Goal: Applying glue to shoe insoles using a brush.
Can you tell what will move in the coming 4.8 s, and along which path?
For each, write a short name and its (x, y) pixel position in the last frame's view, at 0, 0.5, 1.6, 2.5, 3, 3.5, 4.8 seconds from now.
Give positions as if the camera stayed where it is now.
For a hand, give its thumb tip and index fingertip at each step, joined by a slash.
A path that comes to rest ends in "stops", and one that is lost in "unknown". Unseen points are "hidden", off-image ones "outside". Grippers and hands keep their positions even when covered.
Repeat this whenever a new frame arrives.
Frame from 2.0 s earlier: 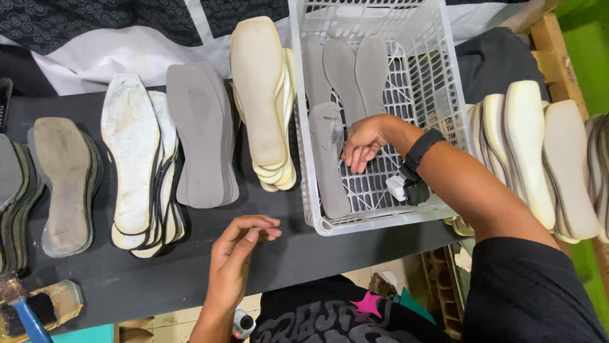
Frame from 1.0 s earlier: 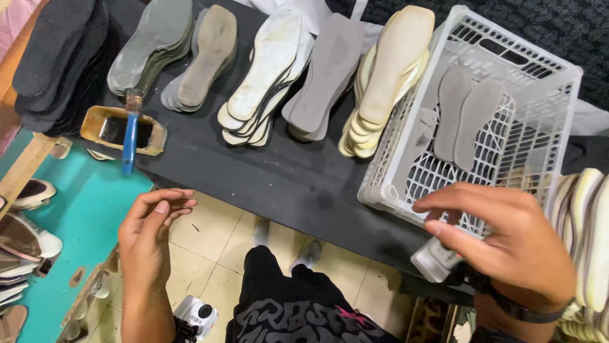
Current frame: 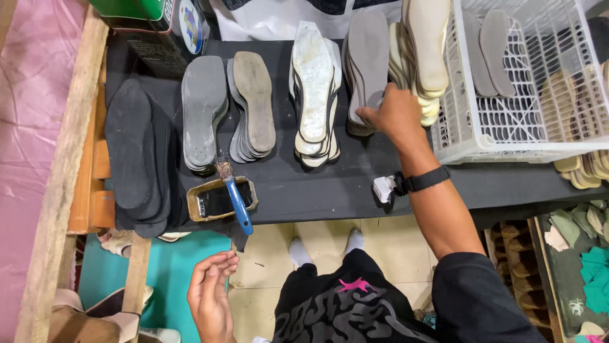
grey insole: (371, 63) (338, 67) (170, 280) (174, 264) (169, 260) (173, 260) (177, 262)
blue-handled glue brush: (235, 198) (235, 198) (213, 194) (217, 196) (223, 202) (221, 211) (229, 211)
left hand: (213, 265)/(222, 255) (208, 244)/(215, 231) (142, 289)/(183, 251) (149, 267)/(187, 237) (135, 271)/(181, 233) (138, 271)/(183, 234) (142, 277)/(186, 235)
right hand: (359, 112)/(389, 98) (341, 143)/(364, 121) (236, 236)/(205, 233) (223, 219)/(199, 215) (211, 211)/(210, 205) (212, 225)/(205, 219) (226, 224)/(220, 220)

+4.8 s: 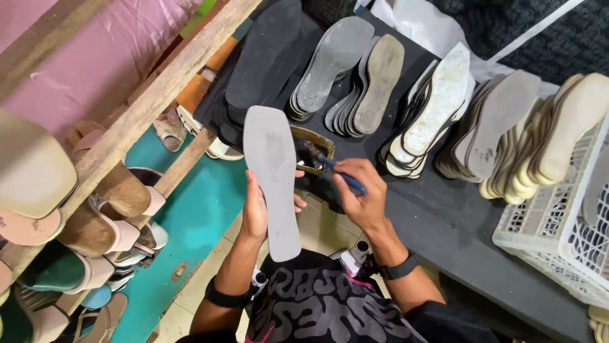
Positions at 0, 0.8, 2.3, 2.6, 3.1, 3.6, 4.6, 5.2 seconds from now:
grey insole: (275, 181) (362, 177) (522, 278) (513, 275) (522, 288) (518, 275) (538, 277) (536, 280)
blue-handled glue brush: (336, 169) (475, 187) outside outside outside outside outside outside
left hand: (243, 173)/(289, 164) (343, 162)/(375, 174) (518, 255)/(524, 281) (509, 252)/(517, 273) (517, 263)/(522, 285) (521, 256)/(516, 276) (541, 260)/(533, 279) (543, 261)/(531, 279)
right hand: (343, 178)/(344, 172) (483, 193)/(499, 187) outside outside outside outside outside outside

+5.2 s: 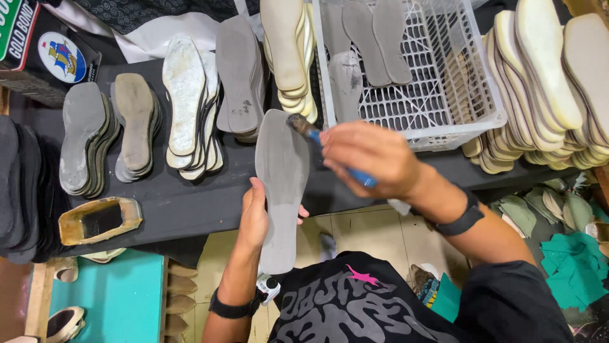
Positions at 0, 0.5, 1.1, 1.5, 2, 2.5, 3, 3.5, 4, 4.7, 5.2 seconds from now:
grey insole: (283, 190) (280, 192) (272, 172) (284, 176) (261, 154) (260, 155) (258, 156) (248, 150) (253, 143) (256, 150) (242, 155)
blue-handled glue brush: (330, 150) (329, 184) (309, 231) (329, 131) (301, 229) (288, 204) (305, 166) (300, 223) (290, 181) (293, 179) (286, 229)
left hand: (251, 178)/(294, 187) (249, 177)/(288, 182) (242, 161)/(289, 159) (258, 167)/(298, 162) (233, 155)/(274, 144) (234, 158)/(274, 147) (230, 161)/(271, 147) (219, 157)/(263, 140) (223, 151)/(269, 137) (224, 160)/(273, 146) (213, 164)/(258, 148)
right hand: (330, 156)/(332, 150) (326, 191)/(327, 185) (312, 241)/(306, 233) (324, 143)/(324, 135) (304, 237)/(299, 231) (292, 211)/(289, 204) (300, 175)/(299, 166) (301, 238)/(299, 230) (293, 188)/(291, 180) (290, 189)/(289, 180) (288, 239)/(284, 234)

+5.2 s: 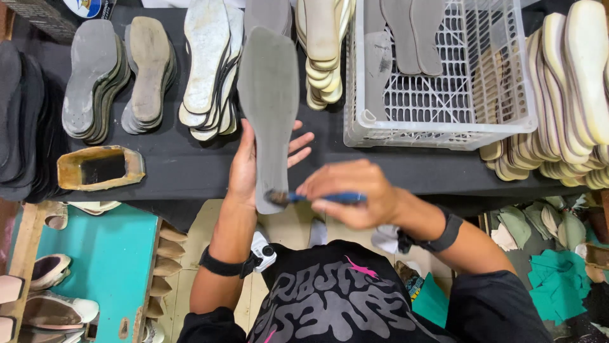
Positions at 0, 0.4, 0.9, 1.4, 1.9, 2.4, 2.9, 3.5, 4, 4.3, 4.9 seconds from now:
grey insole: (270, 117) (270, 121) (248, 125) (189, 114) (163, 127) (129, 135) (122, 140) (140, 152) (141, 147) (149, 149) (124, 138)
blue-handled glue brush: (315, 197) (299, 192) (298, 187) (228, 217) (138, 157) (105, 180) (73, 209) (93, 99) (79, 161) (70, 92) (74, 212)
left hand: (240, 121)/(286, 113) (240, 125)/(287, 118) (216, 135)/(264, 120) (154, 126)/(209, 109) (130, 132)/(184, 124) (90, 139)/(150, 130) (85, 140)/(148, 132) (104, 148)/(160, 147) (100, 145)/(156, 148) (107, 144)/(167, 143) (72, 134)/(141, 127)
right hand: (315, 208)/(313, 202) (304, 191)/(302, 186) (292, 195)/(292, 190) (231, 231)/(226, 225) (148, 164)/(133, 156) (107, 188)/(104, 181) (85, 218)/(64, 208) (94, 102)/(81, 94) (91, 168)/(68, 159) (78, 99)/(57, 90) (84, 227)/(65, 216)

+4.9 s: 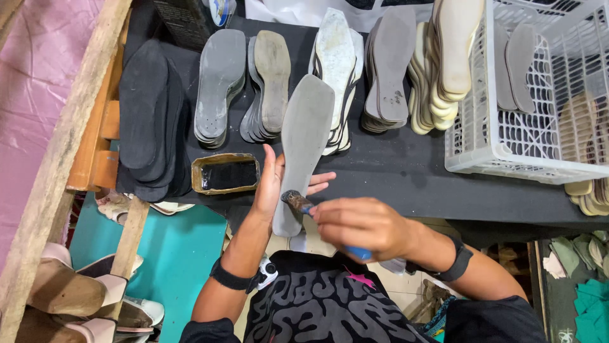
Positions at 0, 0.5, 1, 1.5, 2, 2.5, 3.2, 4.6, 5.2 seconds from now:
grey insole: (302, 153) (297, 141) (321, 148) (347, 149) (399, 149) (435, 149) (445, 147) (248, 145) (156, 182)
blue-handled glue brush: (325, 225) (322, 220) (374, 183) (383, 176) (434, 234) (463, 238) (474, 234) (377, 207) (233, 176)
left hand: (262, 146)/(311, 144) (261, 137)/(307, 135) (293, 148)/(330, 150) (324, 148)/(353, 151) (378, 147)/(398, 145) (418, 153)/(432, 146) (430, 154)/(442, 146) (218, 163)/(259, 141) (128, 203)/(168, 176)
right hand: (330, 238)/(324, 228) (326, 232)/(323, 224) (375, 188)/(377, 183) (398, 193)/(401, 181) (462, 244)/(466, 239) (502, 248)/(510, 243) (513, 245)/(524, 243) (372, 219)/(372, 214) (241, 205)/(211, 184)

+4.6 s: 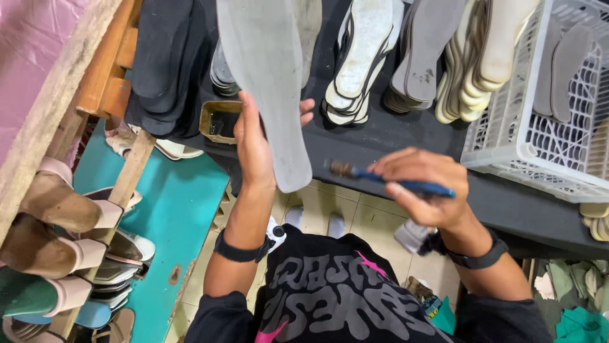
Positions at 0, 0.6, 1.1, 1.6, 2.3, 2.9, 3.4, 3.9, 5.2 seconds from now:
grey insole: (272, 84) (180, 118) (179, 120) (279, 134) (512, 164) (604, 186) hidden hidden (573, 122)
blue-handled glue brush: (390, 179) (248, 124) (240, 122) (249, 129) stops
left hand: (238, 95)/(283, 84) (141, 123)/(184, 108) (135, 116)/(179, 106) (251, 111)/(291, 114) (562, 159)/(573, 168) outside outside (516, 115)/(517, 112) (472, 133)/(479, 131)
right hand: (385, 184)/(387, 178) (252, 153)/(226, 123) (235, 160)/(215, 126) (327, 166)/(324, 138) (557, 212)/(560, 197) outside unknown

